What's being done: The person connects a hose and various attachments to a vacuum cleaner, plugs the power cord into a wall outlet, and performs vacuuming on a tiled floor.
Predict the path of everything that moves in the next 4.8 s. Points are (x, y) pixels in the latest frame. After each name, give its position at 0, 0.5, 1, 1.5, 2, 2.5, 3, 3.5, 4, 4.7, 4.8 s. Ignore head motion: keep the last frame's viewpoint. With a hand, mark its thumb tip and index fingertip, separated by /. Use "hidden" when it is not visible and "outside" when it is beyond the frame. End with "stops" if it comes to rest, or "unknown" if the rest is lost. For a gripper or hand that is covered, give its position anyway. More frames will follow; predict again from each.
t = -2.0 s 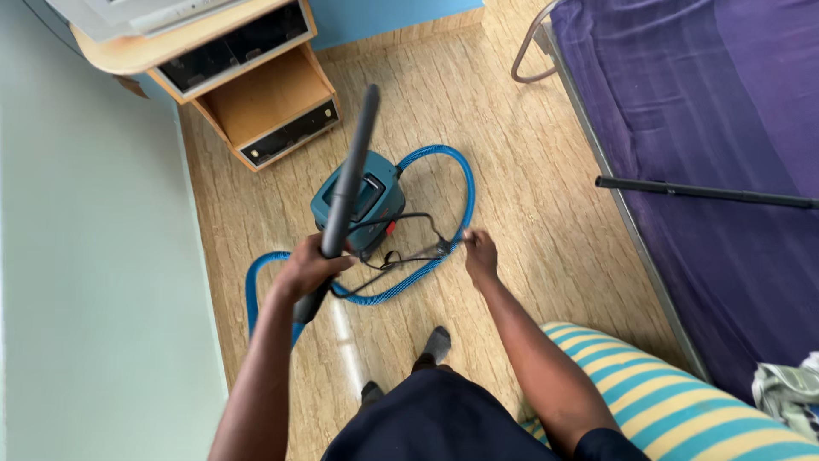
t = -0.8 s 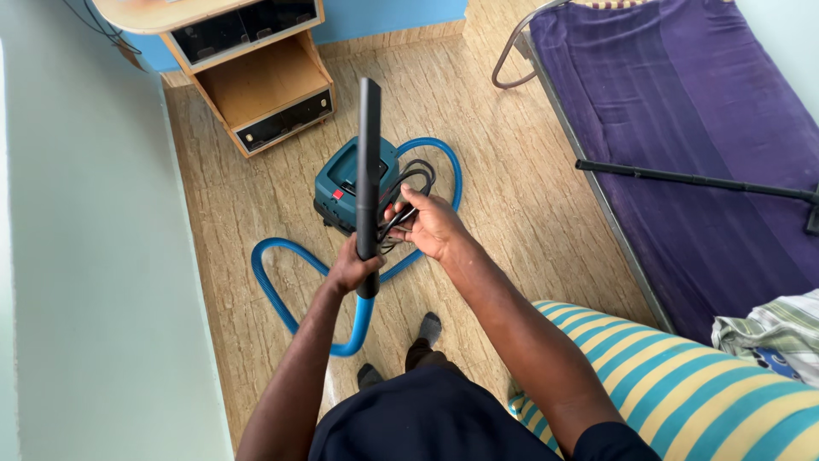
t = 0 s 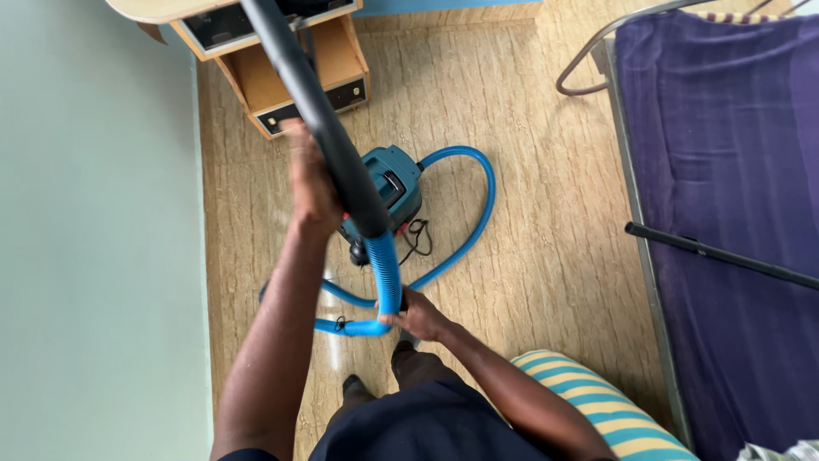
teal canister vacuum cleaner: (388, 191) (388, 191) (388, 191) (388, 191) (378, 210) (383, 230) (390, 305) (375, 436) outside outside outside
blue ribbed hose with black nozzle: (388, 292) (438, 219) (375, 161) (277, 148) (216, 177) (217, 172) (177, 369) outside outside outside outside
black power cord with plug: (305, 64) (355, 310) (296, 211) (257, 134) (194, 158) (191, 147) (72, 333) outside outside outside outside
left hand: (289, 137)/(335, 148) (376, 282)/(392, 293) (316, 238)/(306, 221) (264, 184)/(261, 172) (211, 214)/(212, 213) (212, 187)/(237, 178) (132, 344)/(162, 321) outside outside outside outside
right hand: (378, 320)/(380, 300) (511, 86)/(495, 106) (493, 80)/(485, 91) (396, 213)/(396, 201) (389, 225)/(387, 222) (383, 247)/(378, 239) (380, 325)/(362, 320) (377, 460)/(365, 457) outside outside outside

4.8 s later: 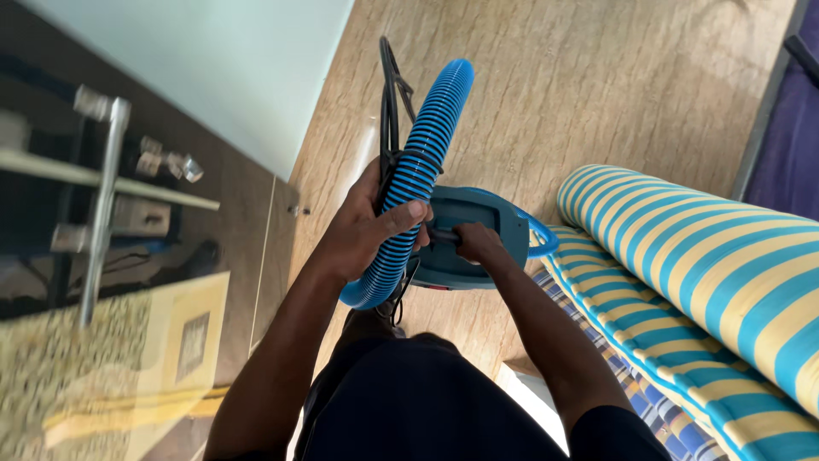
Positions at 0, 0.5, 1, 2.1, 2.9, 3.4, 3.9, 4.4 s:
teal canister vacuum cleaner: (467, 238) (426, 302) (399, 393) outside outside outside outside outside
blue ribbed hose with black nozzle: (412, 186) (310, 395) outside outside outside outside outside outside
black power cord with plug: (389, 122) (260, 356) outside outside outside outside outside outside
left hand: (421, 207)/(417, 174) (320, 423)/(317, 370) outside outside outside outside outside outside
right hand: (459, 250)/(453, 240) (425, 322)/(419, 315) (388, 420)/(385, 408) outside outside outside outside outside

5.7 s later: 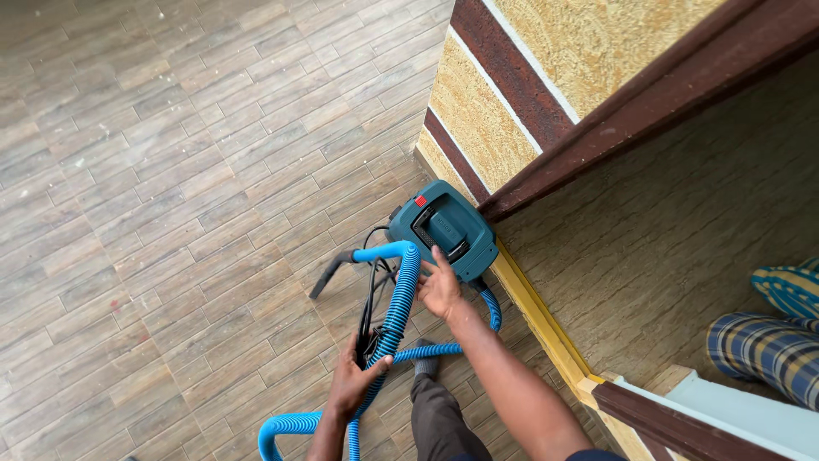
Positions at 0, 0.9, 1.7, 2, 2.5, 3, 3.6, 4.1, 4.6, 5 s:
blue ribbed hose with black nozzle: (395, 320) outside outside (475, 454) (420, 367) (379, 322) (394, 342) (284, 265) (119, 164) (145, 116)
black power cord with plug: (370, 314) (145, 304) (314, 280) (318, 270) (290, 250) (231, 222) (328, 183) (398, 112) (364, 75) outside
left hand: (390, 358)/(377, 335) (173, 326)/(178, 310) (338, 273)/(332, 267) (345, 273)/(349, 266) (320, 258)/(324, 252) (269, 215)/(284, 223) (363, 204)/(372, 222) (416, 149)/(411, 171) (365, 120)/(367, 145) outside/(304, 24)
right hand: (438, 251)/(412, 262) outside outside (507, 441)/(500, 417) (486, 387)/(480, 366) (406, 358)/(412, 353) (415, 391)/(409, 373) (283, 288)/(297, 284) (115, 156)/(145, 174) (151, 78)/(173, 103)

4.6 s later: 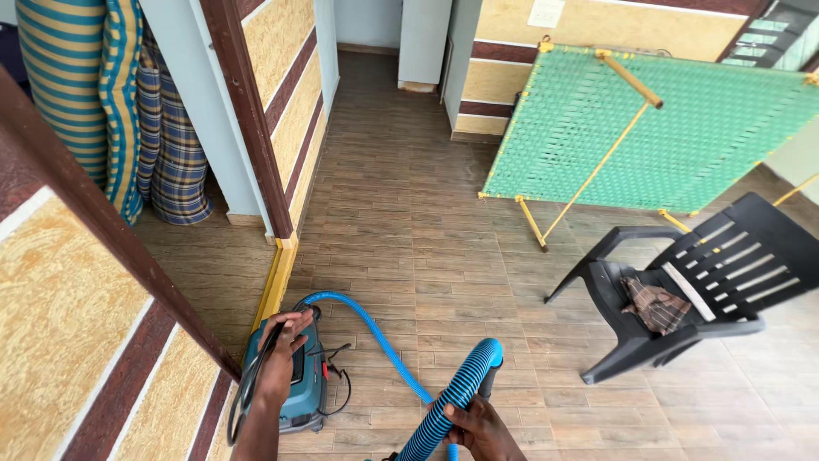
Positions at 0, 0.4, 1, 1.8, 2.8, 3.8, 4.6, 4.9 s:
blue ribbed hose with black nozzle: (448, 407) outside outside outside (270, 455) (268, 347) (260, 352) (260, 359)
black power cord with plug: (256, 365) outside outside outside (203, 376) outside outside (17, 153)
left hand: (287, 317)/(297, 315) (232, 442)/(256, 440) outside outside (157, 369)/(171, 346) outside outside outside
right hand: (443, 400)/(439, 402) outside outside outside (226, 414)/(238, 382) (239, 312)/(250, 284) (235, 335)/(245, 307) (236, 339)/(247, 311)

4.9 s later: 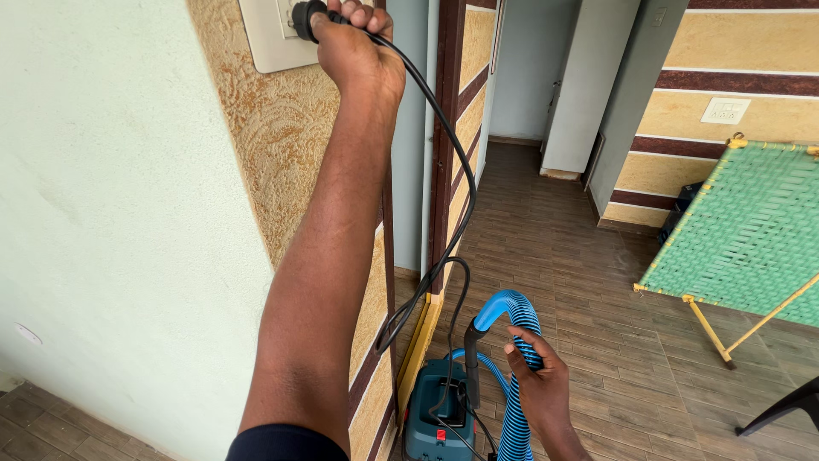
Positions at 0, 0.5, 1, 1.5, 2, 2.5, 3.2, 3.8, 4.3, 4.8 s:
blue ribbed hose with black nozzle: (522, 371) (538, 371) (524, 366) (511, 365) (508, 363) (518, 360) (520, 351) (534, 348) (546, 317) (597, 344)
black power cord with plug: (471, 205) (452, 206) (439, 216) (446, 216) (457, 221) (470, 223) (467, 217) (426, 372) stops
left hand: (324, 17)/(341, 7) (318, 17)/(338, 8) (322, 31)/(348, 16) (326, 28)/(352, 17) (340, 34)/(360, 30) (338, 30)/(360, 28) (333, 20)/(355, 13) (351, 87)/(356, 62) (321, 93)/(285, 30) (312, 322)/(316, 312)
right hand: (508, 350)/(511, 332) (520, 354)/(523, 335) (508, 350)/(510, 332) (492, 352)/(494, 335) (493, 353)/(495, 336) (500, 350)/(503, 333) (502, 341)/(507, 324) (517, 342)/(522, 327) (531, 313)/(529, 301) (583, 313)/(587, 290)

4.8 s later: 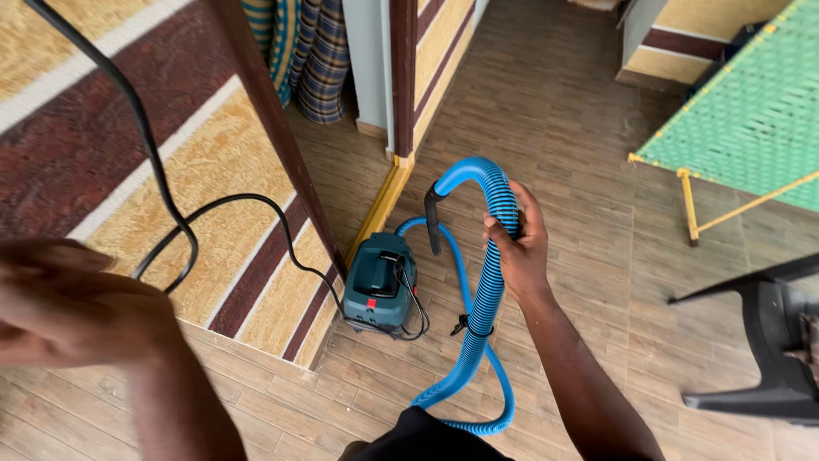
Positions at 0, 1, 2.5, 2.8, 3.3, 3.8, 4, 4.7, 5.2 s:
blue ribbed hose with black nozzle: (496, 256) outside outside (526, 423) (551, 367) (621, 279) (621, 249) (577, 138) (541, 99)
left hand: (31, 247)/(56, 228) outside (573, 429)/(546, 400) (550, 359)/(526, 339) (562, 306)/(536, 292) (629, 230)/(606, 211) (620, 197)/(592, 187) (588, 101)/(572, 93) (531, 68)/(518, 74)
right hand: (489, 219)/(506, 188) (614, 389)/(556, 373) outside (779, 434)/(764, 427) (699, 292)/(687, 292) (690, 187)/(680, 188) (678, 176)/(667, 179) (605, 63)/(591, 65) (502, 38)/(509, 39)

